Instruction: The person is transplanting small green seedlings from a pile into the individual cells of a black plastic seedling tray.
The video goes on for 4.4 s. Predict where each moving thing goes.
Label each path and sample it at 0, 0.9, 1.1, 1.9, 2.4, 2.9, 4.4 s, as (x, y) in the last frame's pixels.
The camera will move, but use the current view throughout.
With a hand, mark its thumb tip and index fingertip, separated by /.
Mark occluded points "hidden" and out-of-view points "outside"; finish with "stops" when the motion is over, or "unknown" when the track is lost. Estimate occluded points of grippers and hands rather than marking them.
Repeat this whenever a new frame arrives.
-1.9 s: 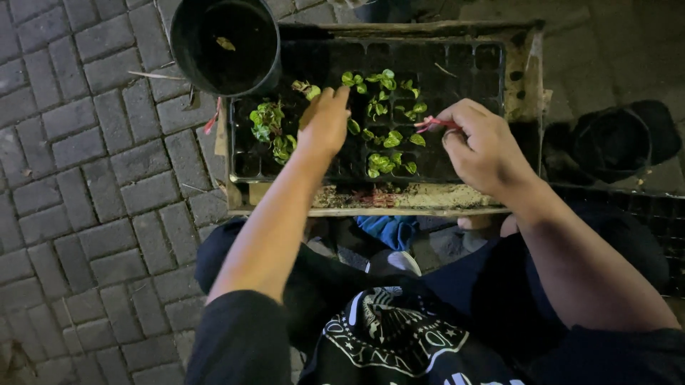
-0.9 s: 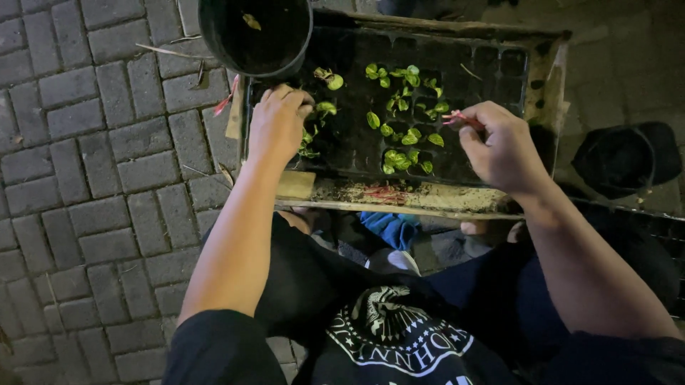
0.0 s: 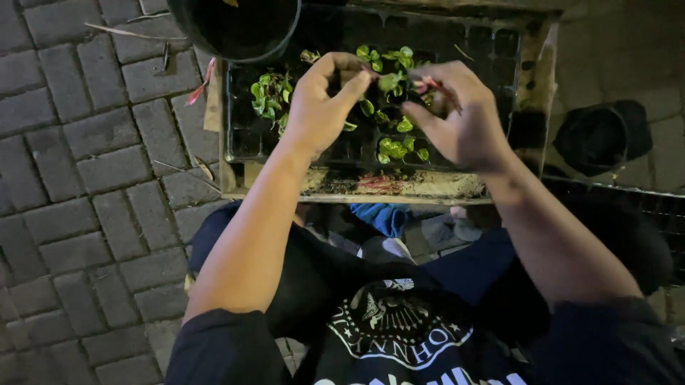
thin red stick tool: (428, 84) (378, 101) (362, 118) (350, 127) (355, 124) (396, 83) (355, 154)
small green seedling: (390, 82) (392, 98) hidden hidden hidden (384, 145) (384, 145)
small green seedling: hidden hidden hidden hidden hidden (352, 63) (343, 139)
left hand: (364, 80)/(365, 70) (335, 110)/(337, 97) (328, 116)/(329, 116) (289, 101)/(293, 99) (301, 99)/(297, 96) (346, 82)/(345, 75) (317, 87)/(310, 77)
right hand: (406, 108)/(411, 76) (380, 108)/(376, 105) (371, 124)/(368, 119) (364, 126)/(365, 125) (365, 127)/(364, 124) (376, 95)/(375, 80) (367, 150)/(361, 139)

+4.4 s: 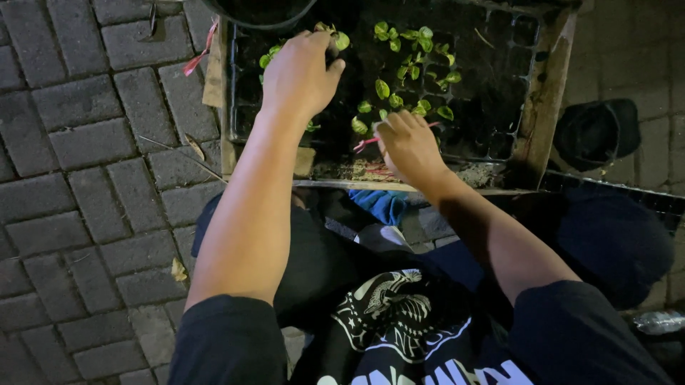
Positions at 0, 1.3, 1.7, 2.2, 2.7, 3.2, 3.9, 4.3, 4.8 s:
thin red stick tool: (369, 141) (400, 125) (423, 98) (412, 57) (435, 45) (453, 39) (460, 68) (454, 73) (457, 73)
small green seedling: hidden (292, 64) (349, 59) (386, 60) (399, 36) (418, 38) hidden hidden hidden
left hand: (335, 66)/(328, 54) (288, 112)/(286, 100) (342, 62)/(337, 58) (379, 59)/(371, 68) (380, 63)/(379, 48) (399, 64)/(404, 37) (374, 55)/(377, 42) stops
right hand: (382, 137)/(377, 125) (403, 127)/(401, 118) (405, 101)/(405, 86) (385, 78)/(399, 57) (394, 59)/(397, 50) (419, 56)/(424, 45) (464, 81)/(472, 73) (460, 82)/(460, 84) (460, 89)/(463, 84)

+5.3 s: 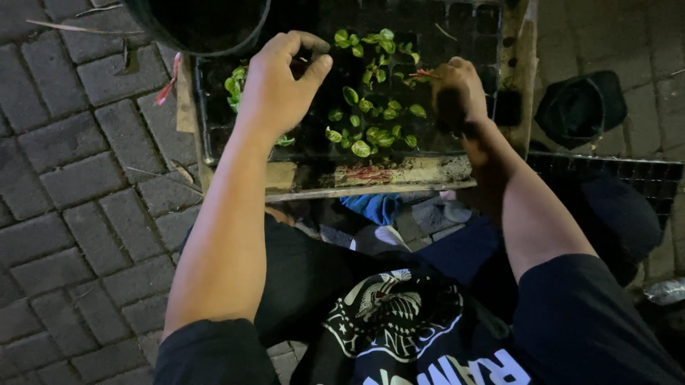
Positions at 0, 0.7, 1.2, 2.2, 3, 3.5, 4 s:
thin red stick tool: (426, 74) (469, 48) (462, 77) (448, 89) (445, 94) (439, 100) (427, 99)
small green seedling: hidden hidden hidden (341, 58) (399, 101) (399, 100) (395, 105)
left hand: (324, 63)/(322, 51) (281, 108)/(276, 100) (270, 97)/(256, 86) (329, 79)/(324, 68) (403, 107)/(394, 85) (406, 111)/(401, 99) (405, 117)/(404, 110)
right hand: (437, 79)/(438, 81) (455, 74)/(456, 58) (454, 95)/(456, 82) (444, 99)/(438, 90) (406, 108)/(416, 94) (407, 112)/(415, 96) (413, 107)/(410, 98)

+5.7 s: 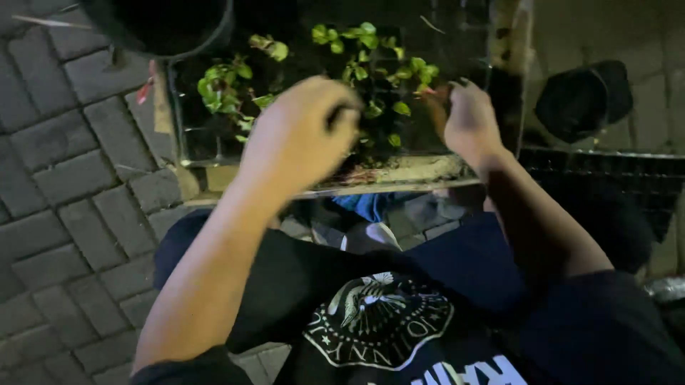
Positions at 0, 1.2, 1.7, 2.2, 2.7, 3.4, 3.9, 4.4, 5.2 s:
thin red stick tool: (428, 92) (428, 108) (426, 108) (465, 66) (460, 68) (411, 116) (421, 110) (406, 111) (455, 25)
small green seedling: hidden hidden hidden hidden (287, 82) (384, 97) (393, 107) (392, 110) hidden
left hand: (350, 121)/(357, 110) (260, 88)/(253, 83) (263, 104)/(259, 90) (269, 122)/(258, 117) (281, 103)/(274, 96) (383, 118)/(376, 102) (398, 129)/(385, 109) (387, 115)/(385, 112) (349, 59)/(339, 53)
right hand: (436, 105)/(435, 101) (438, 109)/(440, 105) (434, 106)/(438, 106) (469, 78)/(467, 68) (459, 73)/(459, 67) (395, 108)/(395, 95) (396, 115)/(412, 122) (389, 121)/(398, 118) (458, 39)/(462, 33)

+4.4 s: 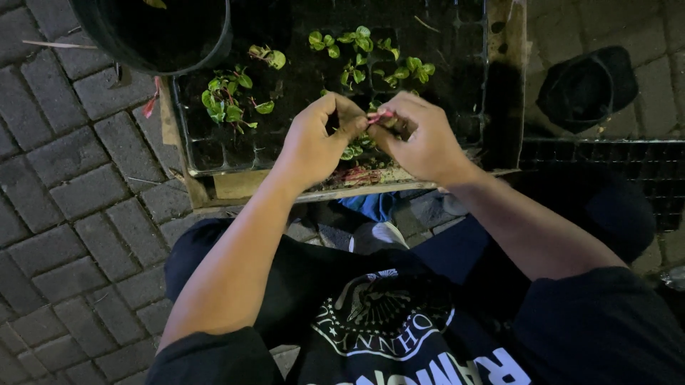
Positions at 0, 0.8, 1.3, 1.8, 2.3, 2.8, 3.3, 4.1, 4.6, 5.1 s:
thin red stick tool: (381, 115) (425, 28) (411, 39) outside (437, 71) (417, 78) (408, 86) (402, 89) (423, 100) (375, 103)
small green seedling: (370, 115) hidden hidden (417, 39) stops
red-stemmed green seedling: hidden hidden hidden hidden hidden hidden hidden (274, 67) (317, 57) (305, 46)
left hand: (364, 121)/(362, 119) (318, 73)/(309, 68) (302, 69)/(295, 66) (276, 88)/(272, 83) (243, 112)/(238, 100) (242, 116)/(216, 110) (238, 109)/(224, 103) (275, 89)/(257, 81) (326, 95)/(320, 86) (312, 81)/(306, 72)
right hand: (366, 127)/(374, 123) (430, 41)/(433, 35) (422, 48)/(424, 46) (450, 24)/outside (435, 89)/(446, 77) (429, 101)/(426, 79) (415, 104)/(409, 91) (410, 111)/(401, 101) (397, 113)/(400, 108) (370, 115)/(372, 101)

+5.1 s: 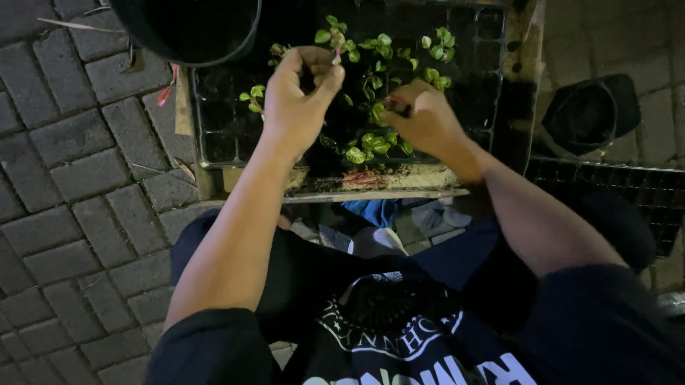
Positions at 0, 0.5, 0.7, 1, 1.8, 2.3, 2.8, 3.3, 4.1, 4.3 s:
thin red stick tool: (393, 104) (393, 86) (404, 75) (436, 97) (437, 111) (436, 141) (430, 138) (424, 143) (419, 146) (418, 144)
red-stemmed green seedling: (337, 38) (291, 21) (300, 24) (388, 69) (431, 90) (433, 129) (431, 129) (424, 130) stops
left hand: (339, 74)/(334, 64) (295, 45)/(288, 32) (306, 58)/(300, 41) (373, 108)/(375, 91) (393, 119)/(393, 105) (332, 76)/(330, 61) (328, 78)/(322, 69) (327, 81)/(323, 71) (320, 81)/(317, 71) (315, 79)/(313, 69)
right hand: (387, 115)/(390, 102) (381, 99)/(386, 100) (375, 83)/(366, 60) (411, 116)/(409, 92) (424, 114)/(443, 118) (431, 145)/(434, 138) (432, 143)/(434, 147) (420, 145)/(427, 143) stops

